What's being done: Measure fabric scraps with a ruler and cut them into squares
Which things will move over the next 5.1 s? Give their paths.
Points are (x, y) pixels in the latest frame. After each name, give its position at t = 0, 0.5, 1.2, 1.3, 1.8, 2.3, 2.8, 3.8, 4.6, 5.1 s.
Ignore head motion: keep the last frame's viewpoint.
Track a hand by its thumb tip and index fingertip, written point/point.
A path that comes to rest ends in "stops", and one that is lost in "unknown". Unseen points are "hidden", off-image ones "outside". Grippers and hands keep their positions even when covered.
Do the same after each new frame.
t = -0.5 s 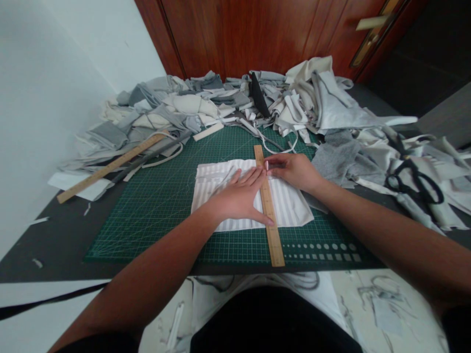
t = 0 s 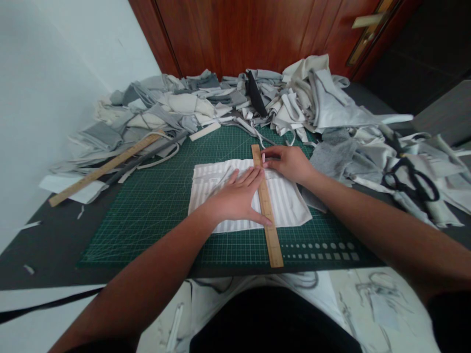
pink tailor's chalk: (263, 158) (262, 152) (261, 147) (262, 145) (284, 201) (278, 217) (279, 221) (272, 195) (266, 167) (263, 156)
right hand: (264, 164)/(260, 153) (262, 159)/(258, 147) (262, 155)/(257, 144) (261, 154)/(258, 142) (282, 210)/(279, 195) (277, 225)/(271, 211) (278, 232)/(269, 214) (272, 205)/(266, 193) (266, 177)/(262, 166) (264, 165)/(259, 155)

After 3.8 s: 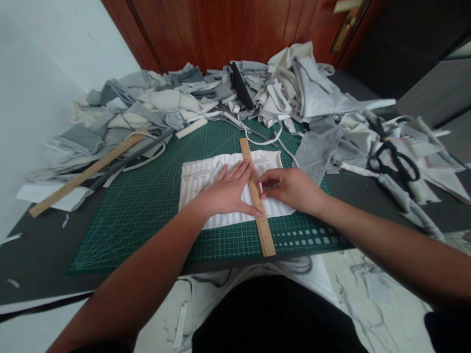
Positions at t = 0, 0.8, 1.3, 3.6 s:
short wooden ruler: (256, 195) (256, 194) (256, 196) (155, 205)
pink tailor's chalk: (261, 187) (254, 160) (251, 149) outside
left hand: (261, 214)/(253, 164) (263, 215)/(256, 163) (262, 218)/(254, 163) (161, 185)/(162, 178)
right hand: (262, 197)/(255, 186) (255, 170)/(250, 159) (253, 158)/(247, 148) (409, 202)/(405, 197)

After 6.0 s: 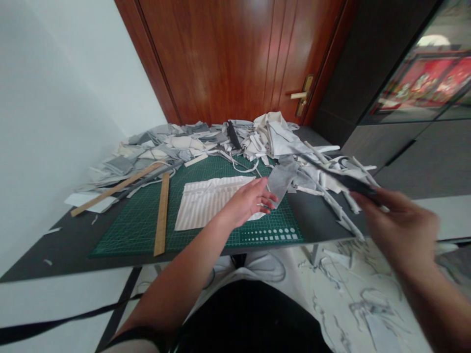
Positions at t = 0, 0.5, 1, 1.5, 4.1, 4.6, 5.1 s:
black scissors: (346, 181) (249, 206) (265, 234) (279, 287) hidden (270, 280) (270, 276)
left hand: (267, 180)/(269, 185) (251, 188)/(249, 197) (257, 214)/(251, 214) (242, 222)/(242, 221) unknown
right hand: (345, 201)/(345, 188) (259, 225)/(255, 220) (257, 253)/(263, 256) (274, 308)/(280, 322) unknown

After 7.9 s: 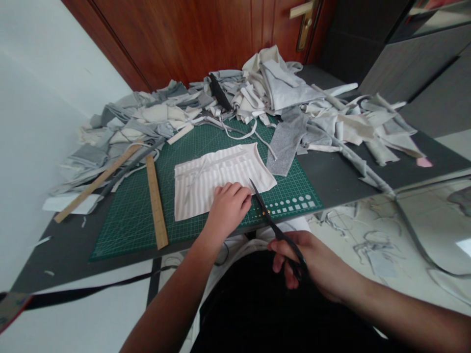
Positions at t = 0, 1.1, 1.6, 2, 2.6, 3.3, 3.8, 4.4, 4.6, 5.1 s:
black scissors: (279, 234) (268, 223) (264, 217) (261, 213) (256, 206) (251, 198) (249, 191) (247, 183) (247, 182) (246, 177)
right hand: (267, 246)/(275, 259) (266, 235)/(270, 244) (263, 230)/(268, 237) (260, 225)/(265, 234) (254, 216)/(262, 226) (249, 207)/(257, 216) (248, 200)/(255, 209) (244, 191)/(253, 201) (243, 191)/(253, 199) (239, 180)/(247, 189)

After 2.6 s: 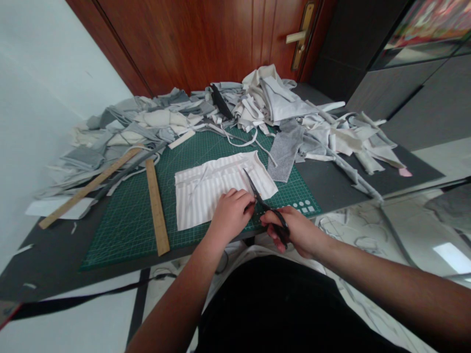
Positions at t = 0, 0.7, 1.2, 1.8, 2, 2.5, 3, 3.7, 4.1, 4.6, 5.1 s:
black scissors: (264, 209) (259, 201) (257, 195) (255, 187) (254, 187) (253, 182) (247, 176) (247, 172) (247, 172) (286, 150) (296, 156)
left hand: (252, 206)/(254, 207) (251, 206)/(252, 209) (250, 205)/(250, 210) (251, 206)/(253, 207) (251, 206)/(253, 208) (252, 207)/(254, 208) (252, 208)/(254, 209) (251, 208)/(253, 209) (251, 208)/(254, 209) (251, 205)/(253, 208) (247, 211)/(243, 204)
right hand: (260, 219)/(267, 229) (255, 211)/(262, 219) (253, 204)/(260, 212) (249, 195)/(257, 205) (248, 195)/(258, 203) (244, 184)/(251, 194) (243, 178)/(247, 185) (241, 179)/(249, 182) (243, 183)/(248, 184) (279, 164)/(286, 170) unknown

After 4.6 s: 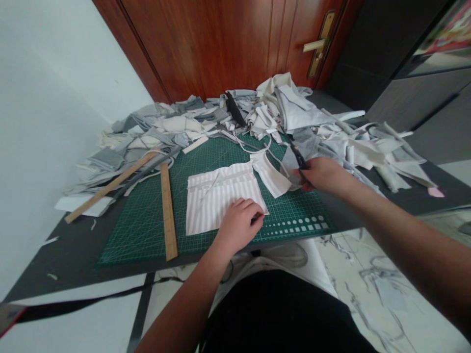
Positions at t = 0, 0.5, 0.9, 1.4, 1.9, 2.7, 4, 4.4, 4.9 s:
black scissors: (300, 161) (311, 168) (320, 174) stops
white striped fabric piece: (223, 197) (224, 198) (224, 198) (235, 199) (236, 193) (235, 194) (238, 204) (238, 207) (231, 199)
left hand: (261, 216)/(263, 219) (256, 222)/(253, 214) (212, 233)/(214, 220) (199, 219)/(199, 219) (202, 188)/(200, 192) (228, 202)/(228, 187) (228, 213)/(228, 199) (227, 216)/(231, 208) (197, 172)/(201, 167)

